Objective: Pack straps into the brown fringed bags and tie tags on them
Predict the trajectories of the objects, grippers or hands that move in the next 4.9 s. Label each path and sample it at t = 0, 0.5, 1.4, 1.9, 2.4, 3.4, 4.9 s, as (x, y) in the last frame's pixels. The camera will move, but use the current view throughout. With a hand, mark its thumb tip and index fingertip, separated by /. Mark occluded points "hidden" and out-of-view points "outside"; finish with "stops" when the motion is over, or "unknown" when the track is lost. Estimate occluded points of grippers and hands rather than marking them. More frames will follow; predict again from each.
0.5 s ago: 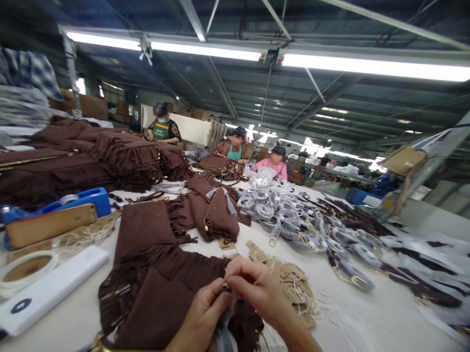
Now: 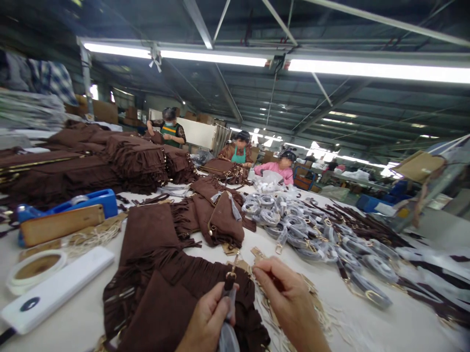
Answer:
coiled strap in plastic wrap: (228, 334) (233, 335) outside outside outside outside outside
brown fringed bag: (167, 306) (167, 306) (167, 306) (167, 306) (167, 306) (196, 304) (183, 289)
left hand: (235, 294)/(239, 296) (235, 298)/(239, 288) (237, 335)/(244, 319) (240, 294)/(242, 291) (251, 296)/(254, 311) (180, 308)/(181, 316) (205, 336)/(221, 323)
right hand: (251, 271)/(250, 284) (240, 293)/(239, 306) (260, 322)/(258, 324) (254, 316)/(255, 310) (254, 300)/(248, 295) outside (231, 299)/(231, 306)

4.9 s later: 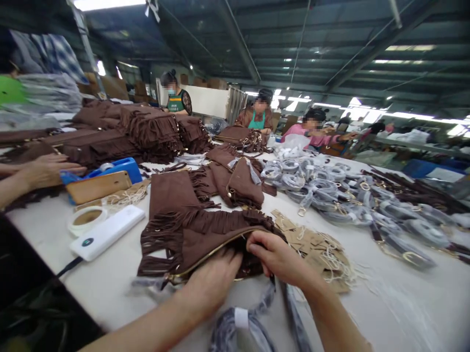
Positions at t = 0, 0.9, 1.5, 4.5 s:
coiled strap in plastic wrap: (239, 333) (248, 318) (246, 314) (244, 318)
left hand: (227, 274)/(242, 267) (245, 256)/(262, 248) (236, 252)/(241, 252) (246, 243)/(251, 247)
right hand: (250, 248)/(251, 253) (267, 258)/(264, 263) (270, 265)/(261, 267) (262, 255)/(253, 255)

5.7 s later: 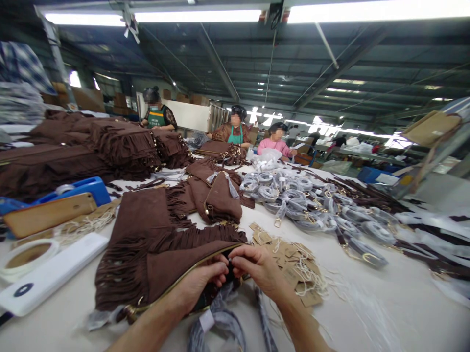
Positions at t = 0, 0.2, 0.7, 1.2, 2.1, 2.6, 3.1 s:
coiled strap in plastic wrap: (217, 333) (216, 333) (215, 335) (216, 335) (199, 327) (191, 324) hidden
brown fringed bag: (173, 266) (172, 267) (173, 267) (173, 267) (176, 269) (178, 273) (174, 289)
left hand: (231, 266)/(226, 267) (228, 262)/(224, 271) (229, 267)/(223, 274) (231, 262)/(224, 270) (181, 291)/(205, 274) (180, 277)/(181, 291) (132, 320)/(148, 324)

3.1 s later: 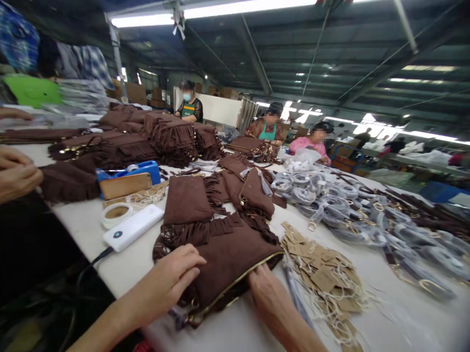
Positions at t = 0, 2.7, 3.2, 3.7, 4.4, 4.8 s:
brown fringed bag: (220, 259) (201, 253) (201, 254) (199, 252) (200, 253) (193, 259)
kraft paper tag with string: hidden hidden hidden (309, 245) (304, 248) (308, 270)
left hand: (197, 271)/(206, 278) (277, 282)/(284, 284) (254, 273)/(261, 254) (255, 270)/(264, 255) (260, 266)/(268, 265) (271, 262)/(284, 273)
right hand: (254, 282)/(236, 270) (324, 268)/(317, 276) (281, 253)/(278, 251) (320, 233)/(320, 241) (355, 242)/(340, 239) (362, 263)/(348, 249)

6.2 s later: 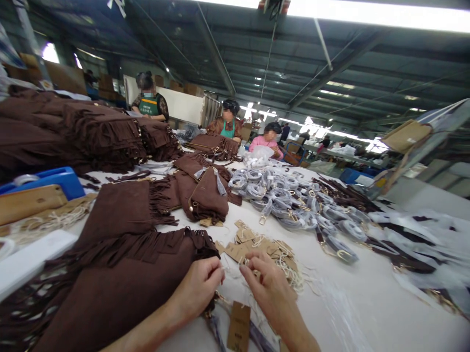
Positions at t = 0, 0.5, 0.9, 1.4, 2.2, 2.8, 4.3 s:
kraft paper tag with string: (239, 327) (241, 331) (242, 334) (242, 335) (242, 340) (240, 343) (235, 333)
left hand: (225, 272)/(220, 283) (225, 274)/(217, 290) (213, 287)/(220, 304) (208, 293)/(214, 301) (208, 297)/(214, 302) (207, 297)/(212, 301) (213, 290)/(216, 294)
right hand: (241, 267)/(243, 281) (228, 276)/(222, 282) (235, 286)/(234, 296) (233, 289)/(231, 297) (229, 292)/(227, 300) (223, 295)/(221, 304) (220, 278)/(222, 286)

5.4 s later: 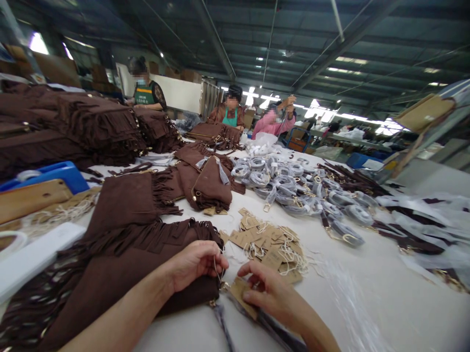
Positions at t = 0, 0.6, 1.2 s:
kraft paper tag with string: (245, 296) (232, 286) (229, 269)
left hand: (221, 255)/(217, 260) (228, 293)/(240, 275) (226, 264)/(224, 264)
right hand: (250, 298)/(239, 282) (229, 271)/(235, 273) (240, 268)/(235, 277)

